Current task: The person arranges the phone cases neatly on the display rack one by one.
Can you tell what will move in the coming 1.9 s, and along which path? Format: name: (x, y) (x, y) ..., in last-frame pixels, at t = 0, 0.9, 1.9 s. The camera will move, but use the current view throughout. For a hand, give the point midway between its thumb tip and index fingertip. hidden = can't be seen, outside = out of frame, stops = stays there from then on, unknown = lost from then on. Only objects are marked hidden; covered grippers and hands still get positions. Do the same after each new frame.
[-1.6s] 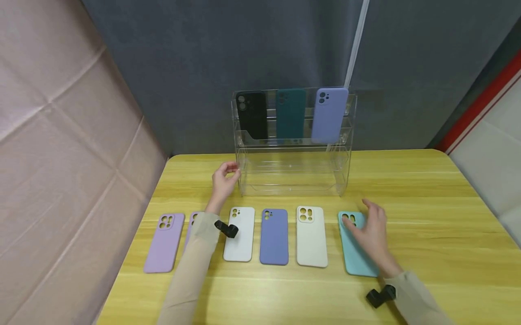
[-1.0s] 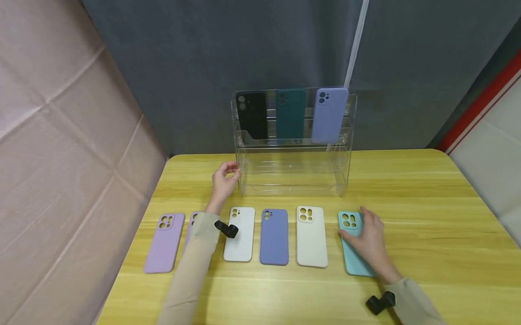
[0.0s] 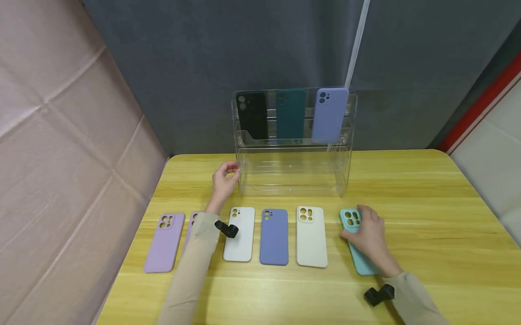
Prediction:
light turquoise phone case: (360, 241) (349, 211) (316, 176)
right hand: (354, 220) (346, 192) (313, 159)

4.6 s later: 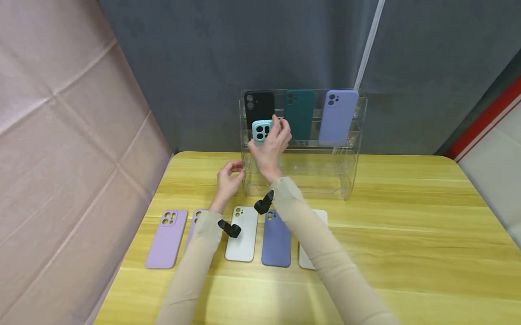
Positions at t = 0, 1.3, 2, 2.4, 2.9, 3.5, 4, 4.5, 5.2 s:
right hand: (263, 125) (264, 130) (279, 146) (289, 157) (301, 176) (308, 200) (308, 213) (306, 217) (308, 210)

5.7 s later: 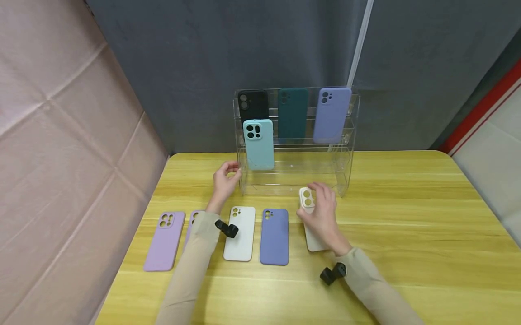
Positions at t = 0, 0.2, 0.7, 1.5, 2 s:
cream phone case: (314, 219) (313, 214) (311, 193) (302, 145) (294, 131)
right hand: (306, 198) (306, 192) (304, 170) (298, 123) (291, 110)

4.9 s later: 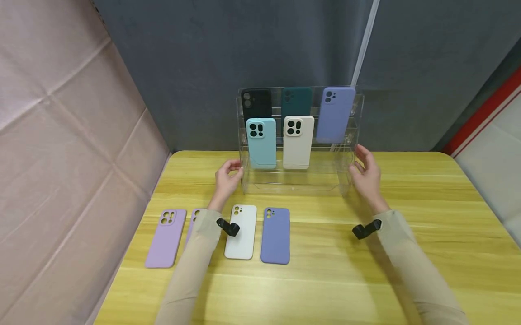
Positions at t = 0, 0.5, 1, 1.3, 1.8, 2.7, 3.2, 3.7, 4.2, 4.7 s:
lilac phone case: (166, 238) (166, 238) (166, 238) (166, 238) (166, 238) (166, 238) (166, 238) (169, 238) (179, 223) (200, 207)
left hand: (241, 165) (241, 165) (241, 166) (237, 171) (209, 182) (173, 207) (171, 216) (172, 218) (181, 200) (202, 185)

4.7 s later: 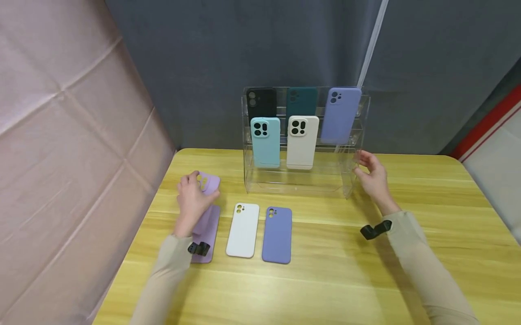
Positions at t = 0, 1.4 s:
lilac phone case: (203, 204) (258, 167)
left hand: (206, 182) (260, 145)

